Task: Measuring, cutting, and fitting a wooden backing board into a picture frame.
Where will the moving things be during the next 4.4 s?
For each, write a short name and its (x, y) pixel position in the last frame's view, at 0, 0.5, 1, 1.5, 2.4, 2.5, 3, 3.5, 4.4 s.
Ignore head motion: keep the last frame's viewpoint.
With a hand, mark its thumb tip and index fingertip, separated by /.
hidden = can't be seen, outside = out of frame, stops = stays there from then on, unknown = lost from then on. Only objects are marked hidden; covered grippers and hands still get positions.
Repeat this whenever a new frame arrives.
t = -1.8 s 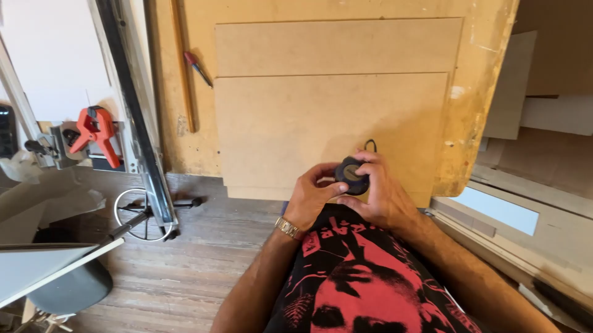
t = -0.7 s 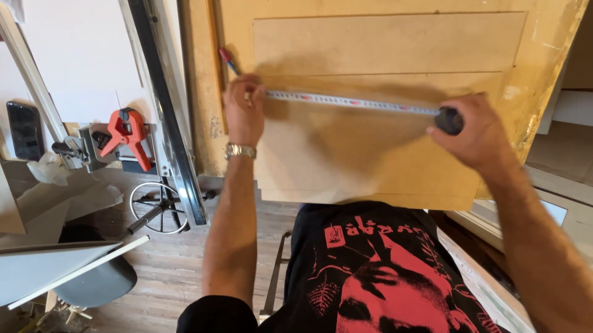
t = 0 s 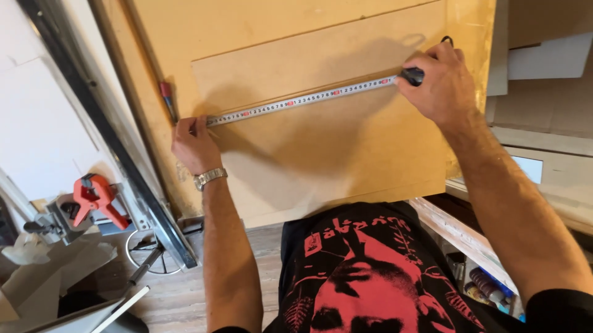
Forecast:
black and blue tape measure: (413, 76) (411, 71) (411, 70) (411, 72) (407, 177) (420, 174) (499, 162) (467, 168) (495, 161)
left hand: (202, 117)/(200, 121) (217, 117)/(205, 119) (213, 120)/(205, 117) (212, 117)/(205, 119) (239, 201)/(232, 201) (239, 200)/(231, 200) (238, 200)/(234, 202) (240, 200)/(233, 202) (241, 194)/(235, 196)
right hand: (398, 79)/(407, 67) (392, 78)/(408, 69) (395, 78)/(409, 69) (397, 76)/(410, 68) (394, 181)/(408, 170) (408, 179)/(422, 167) (478, 156)/(496, 145) (451, 164)/(472, 143) (478, 153)/(495, 140)

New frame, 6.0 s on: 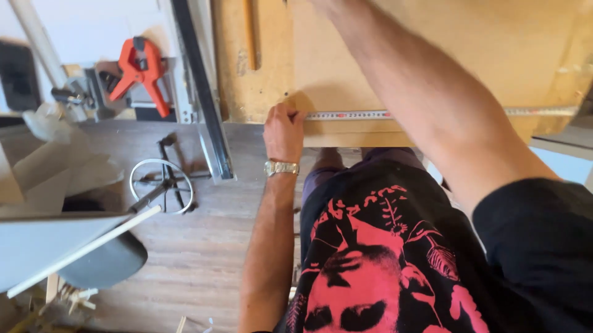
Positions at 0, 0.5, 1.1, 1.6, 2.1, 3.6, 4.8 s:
black and blue tape measure: hidden outside (591, 107) (592, 108) (592, 108) outside outside
red-capped pen: hidden (536, 134) (517, 120) (546, 124) (521, 120) (511, 123) outside
right hand: (286, 4)/(293, 6) (518, 131)/(522, 129) (493, 124)/(496, 114) (521, 124)/(522, 115) (498, 120)/(497, 115) (492, 122)/(494, 119) outside

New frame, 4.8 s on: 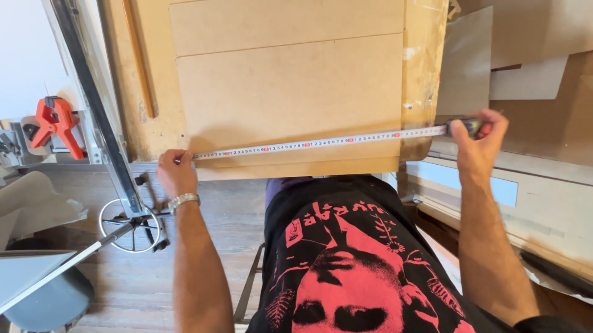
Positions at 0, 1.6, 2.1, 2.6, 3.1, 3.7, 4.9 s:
black and blue tape measure: (465, 127) outside stops
red-capped pen: (485, 130) outside outside hidden hidden hidden hidden
aluminium straightedge: hidden outside outside outside (240, 89) (348, 152) (332, 87)
orange spring clamp: (57, 125) (57, 125) (57, 125) (57, 125) (57, 125) (49, 115) (399, 189)
larger brown backing board: (289, 22) (289, 22) (289, 22) (289, 22) (289, 22) (289, 22) (277, 18)
left hand: (190, 152)/(188, 154) (33, 148)/(24, 147) (17, 126)/outside outside (193, 153)/(196, 156) (79, 148)/(85, 144) (231, 186)/(205, 135)

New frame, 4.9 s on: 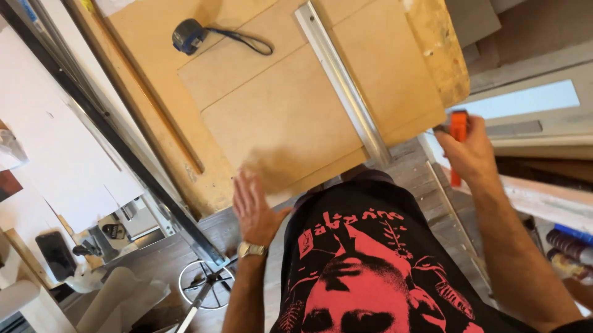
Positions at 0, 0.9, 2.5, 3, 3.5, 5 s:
orange spring clamp: (458, 141) (453, 130) hidden hidden (426, 35) (456, 165)
smaller brown backing board: (320, 109) (314, 90) (324, 91) (325, 94) stops
larger brown backing board: (273, 42) (273, 22) (289, 24) stops
left hand: (296, 208)/(256, 172) (280, 187)/(238, 160) (224, 90)/(215, 83) (226, 93)/(216, 88) (237, 134)/(217, 111) (312, 127)/(294, 109)
right hand: (436, 137)/(452, 122) (428, 122)/(446, 109) unknown

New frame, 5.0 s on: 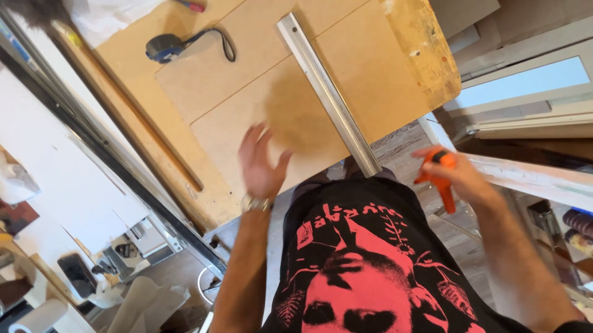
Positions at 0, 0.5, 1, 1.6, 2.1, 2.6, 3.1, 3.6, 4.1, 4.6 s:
orange spring clamp: (438, 174) (399, 185) (398, 178) (397, 178) (398, 178) (398, 177) (397, 178) (403, 181) (413, 209) (352, 193)
left hand: (291, 148)/(272, 132) (327, 82)/(316, 64) (327, 78)/(317, 53) (327, 76)/(318, 51) (329, 76)/(318, 50) (329, 76)/(318, 51) (329, 76)/(318, 51) (328, 77)/(317, 52) (331, 85)/(317, 58) (341, 93)/(318, 55)
right hand: (423, 167)/(415, 156) (385, 184)/(376, 168) (387, 176)/(379, 162) (387, 176)/(380, 160) (387, 175)/(380, 160) (386, 178)/(378, 162) (386, 178)/(378, 162) (393, 180)/(385, 163) (398, 221)/(391, 206) (342, 212)/(345, 204)

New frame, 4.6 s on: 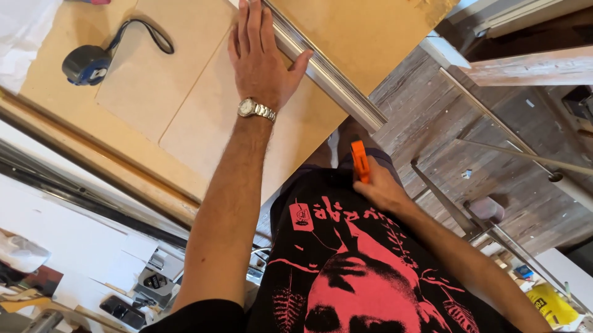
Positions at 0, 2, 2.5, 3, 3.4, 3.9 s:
aluminium straightedge: (308, 57) (296, 39) (304, 47) (312, 57) (310, 49) (313, 47)
orange spring clamp: (360, 161) (349, 128) stops
yellow and black utility knife: hidden hidden outside (282, 4) (283, 2) (423, 137)
left hand: (312, 48)/(266, 10) (331, 64)/outside (326, 64)/(260, 1) (329, 63)/outside (334, 62)/(266, 1) (335, 60)/(268, 1)

